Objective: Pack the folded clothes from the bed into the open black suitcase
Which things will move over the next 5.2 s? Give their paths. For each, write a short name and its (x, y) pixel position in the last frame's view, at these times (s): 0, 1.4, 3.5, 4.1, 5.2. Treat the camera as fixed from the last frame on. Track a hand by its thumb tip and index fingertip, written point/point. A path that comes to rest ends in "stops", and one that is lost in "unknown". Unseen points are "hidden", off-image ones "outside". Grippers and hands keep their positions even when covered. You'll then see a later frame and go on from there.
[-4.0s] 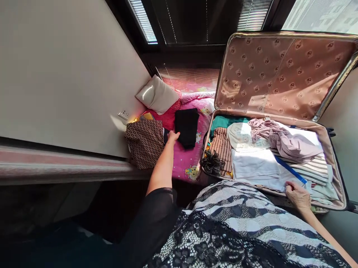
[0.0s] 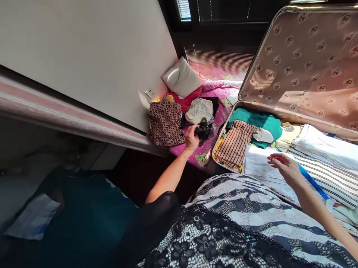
black tangled bundle: (204, 132) (192, 134) (192, 134) hidden hidden
peach and black striped garment: (235, 144) (235, 144) hidden (201, 158) hidden
white folded garment with blue trim: (271, 171) (265, 168) (242, 129) (196, 140) (209, 141)
left hand: (196, 136)/(201, 128) (237, 140)/(235, 133) (231, 135)/(232, 130) (195, 137)/(192, 136) (233, 155)/(237, 149)
right hand: (267, 157)/(270, 157) (271, 164)/(272, 157) (258, 146)/(258, 142) (258, 156)/(261, 153) (252, 165)/(252, 163)

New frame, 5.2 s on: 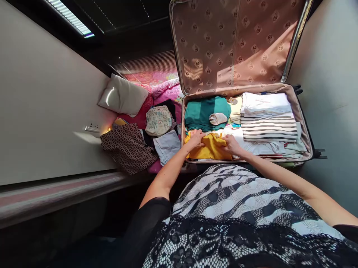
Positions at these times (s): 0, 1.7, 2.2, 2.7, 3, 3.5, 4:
yellow folded garment: (209, 147) (246, 120) (262, 104) (262, 111) (261, 113) (264, 111) (271, 116)
plain white folded garment: (266, 105) (266, 105) (270, 102) (273, 100) (266, 104) (273, 99) hidden
white garment with dark stripes: (268, 128) (268, 128) (268, 128) (268, 128) (268, 128) (251, 136) (253, 138)
left hand: (204, 146)/(205, 138) (224, 123)/(224, 119) (249, 102)/(244, 96) (250, 113)/(250, 110) (245, 117)/(248, 116) unknown
right hand: (221, 147)/(221, 145) (265, 115)/(263, 111) (271, 110)/(280, 101) (267, 116)/(270, 112) (268, 120)/(267, 118) (270, 118)/(272, 116) (287, 120)/(293, 111)

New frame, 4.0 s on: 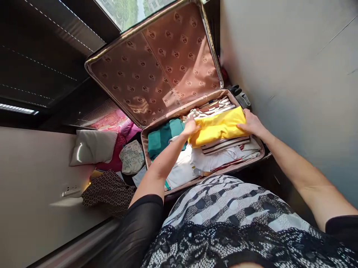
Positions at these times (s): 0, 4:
yellow folded garment: (218, 127) (140, 189)
white garment with dark stripes: (224, 143) (125, 195)
white garment with red stripes: (221, 159) (210, 160)

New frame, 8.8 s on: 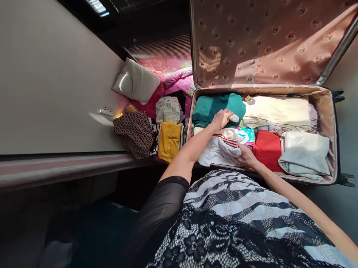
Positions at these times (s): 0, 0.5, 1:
white garment with red stripes: (223, 147) (224, 147) (213, 147)
right hand: (231, 155)/(227, 145) (233, 153)/(233, 144) (227, 157)/(224, 156)

